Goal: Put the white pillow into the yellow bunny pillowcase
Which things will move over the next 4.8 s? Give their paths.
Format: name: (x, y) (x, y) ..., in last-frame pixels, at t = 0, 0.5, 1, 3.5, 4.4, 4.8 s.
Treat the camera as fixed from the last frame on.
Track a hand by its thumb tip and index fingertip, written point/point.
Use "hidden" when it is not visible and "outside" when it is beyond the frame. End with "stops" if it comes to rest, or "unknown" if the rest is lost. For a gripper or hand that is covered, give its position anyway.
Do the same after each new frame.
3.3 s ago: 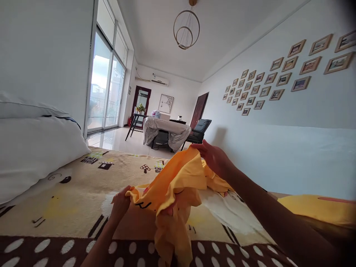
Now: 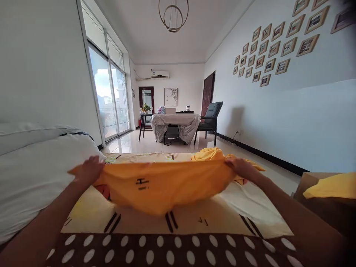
yellow bunny pillowcase: (161, 184) (160, 141) (179, 200) (175, 243) (175, 243) (171, 239)
left hand: (99, 168)/(102, 169) (53, 119)/(50, 122) (74, 124)/(71, 138) (96, 262)/(106, 239) (117, 248)/(126, 228) unknown
right hand: (225, 166)/(229, 169) (294, 95)/(302, 108) (280, 107)/(272, 117) (216, 256)/(210, 233) (193, 247)/(185, 227) (233, 210)/(228, 209)

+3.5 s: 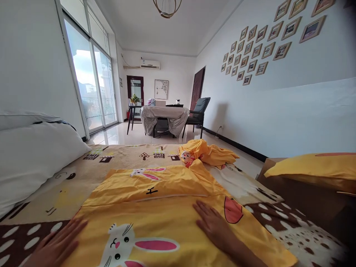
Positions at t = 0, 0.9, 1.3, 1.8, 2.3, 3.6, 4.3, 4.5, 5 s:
yellow bunny pillowcase: (164, 215) (164, 215) (159, 214) (158, 211) (160, 208) stops
left hand: (88, 241)/(98, 222) (109, 227)/(117, 211) unknown
right hand: (197, 222)/(192, 206) (178, 217)/(172, 203) (212, 186)/(208, 186) (200, 163)/(202, 163) (207, 162)/(209, 160) unknown

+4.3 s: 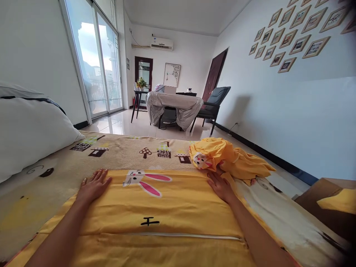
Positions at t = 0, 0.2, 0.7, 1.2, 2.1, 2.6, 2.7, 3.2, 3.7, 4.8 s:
left hand: (111, 179)/(107, 170) (109, 178)/(105, 170) (109, 182)/(114, 177) (105, 180)/(111, 178) (115, 200)/(115, 187) (102, 199)/(103, 189) (101, 199)/(103, 189) (101, 199)/(105, 192) (105, 203)/(110, 192) (108, 183)/(106, 173)
right hand: (208, 180)/(208, 172) (215, 180)/(215, 174) (126, 194)/(129, 181) (211, 190)/(211, 180) (213, 202)/(214, 193) (161, 211)/(157, 200) (123, 231)/(121, 214) (151, 213)/(152, 196) (208, 200)/(208, 191) (218, 187)/(220, 179)

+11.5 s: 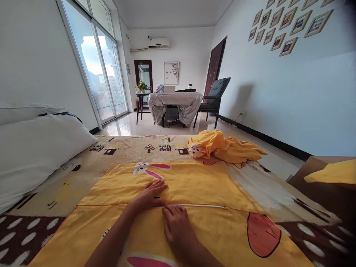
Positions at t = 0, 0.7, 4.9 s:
yellow bunny pillowcase: (164, 214) (170, 208) (123, 206)
white pillow: (40, 152) (40, 152) (126, 160)
left hand: (166, 205)/(168, 186) (164, 183)/(162, 175) unknown
right hand: (166, 223)/(161, 214) (159, 241)/(160, 231) (230, 178)/(201, 177)

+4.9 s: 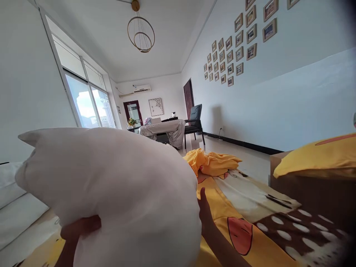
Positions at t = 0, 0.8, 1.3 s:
white pillow: (122, 193) (151, 206) (172, 215)

